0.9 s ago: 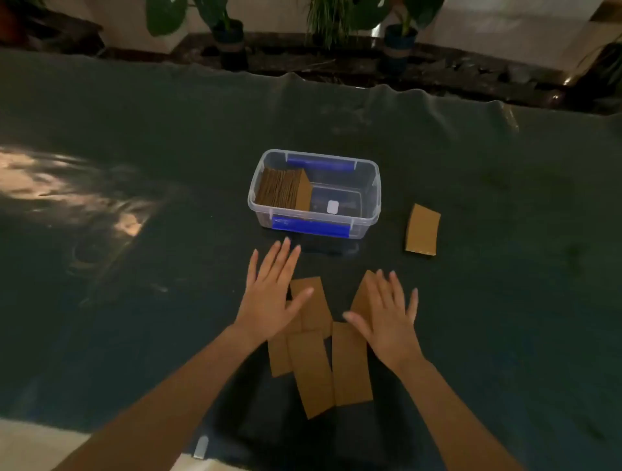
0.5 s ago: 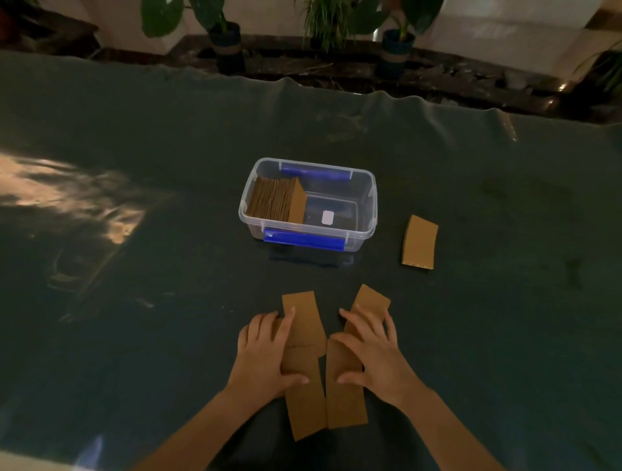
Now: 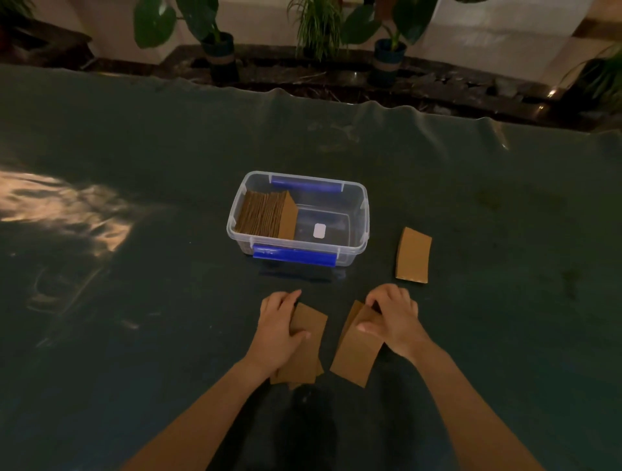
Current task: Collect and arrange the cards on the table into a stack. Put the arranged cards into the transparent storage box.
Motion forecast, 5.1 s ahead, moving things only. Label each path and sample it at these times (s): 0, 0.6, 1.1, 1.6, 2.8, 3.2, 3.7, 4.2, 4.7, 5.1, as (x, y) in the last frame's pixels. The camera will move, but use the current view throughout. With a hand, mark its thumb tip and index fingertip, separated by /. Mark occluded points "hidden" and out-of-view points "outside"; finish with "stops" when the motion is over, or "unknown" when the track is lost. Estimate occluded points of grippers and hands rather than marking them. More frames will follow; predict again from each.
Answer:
bunch of brown cardboard cards: (302, 345) (303, 341) (293, 350) (315, 345) (438, 234) (421, 245) (425, 248) (443, 270) (325, 296) (310, 306)
pair of brown cardboard cards: (359, 345) (349, 348) (318, 338) (330, 342) hidden hidden hidden hidden hidden hidden
left hand: (312, 330)/(299, 285) (302, 348)/(264, 321) (294, 348)/(268, 320) (304, 344)/(282, 317) (440, 269)/(389, 228) (432, 274)/(391, 242) (435, 289)/(401, 256) (429, 283)/(415, 277) (298, 319)/(295, 278) (293, 326)/(274, 284)
right hand: (355, 326)/(364, 307) (347, 330)/(359, 323) (297, 320)/(292, 303) (314, 317)/(317, 311) (433, 217)/(436, 224) (411, 230)/(413, 224) (413, 236)/(415, 232) (444, 263)/(452, 265) (336, 313)/(340, 292) (324, 325)/(335, 286)

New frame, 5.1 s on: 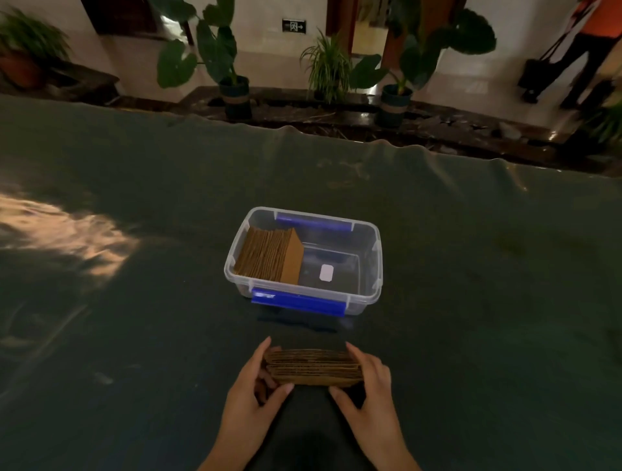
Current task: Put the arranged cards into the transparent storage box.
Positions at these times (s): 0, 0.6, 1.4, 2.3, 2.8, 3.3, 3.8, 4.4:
bunch of brown cardboard cards: (313, 367) (313, 367) (312, 368) (349, 244) (352, 262) (358, 271) (362, 265) (364, 264)
left hand: (292, 389)/(273, 336) (285, 380)/(274, 336) (281, 383)/(287, 360) (356, 270)/(345, 256) (354, 283)/(344, 277) (372, 283)/(357, 276) (371, 287)/(361, 281) (371, 281)/(357, 274)
right hand: (329, 389)/(343, 341) (338, 387)/(344, 345) (344, 381)/(333, 361) (359, 233)/(350, 238) (345, 236)/(349, 234) (352, 241)/(354, 238) (377, 240)/(376, 225) (389, 240)/(386, 229)

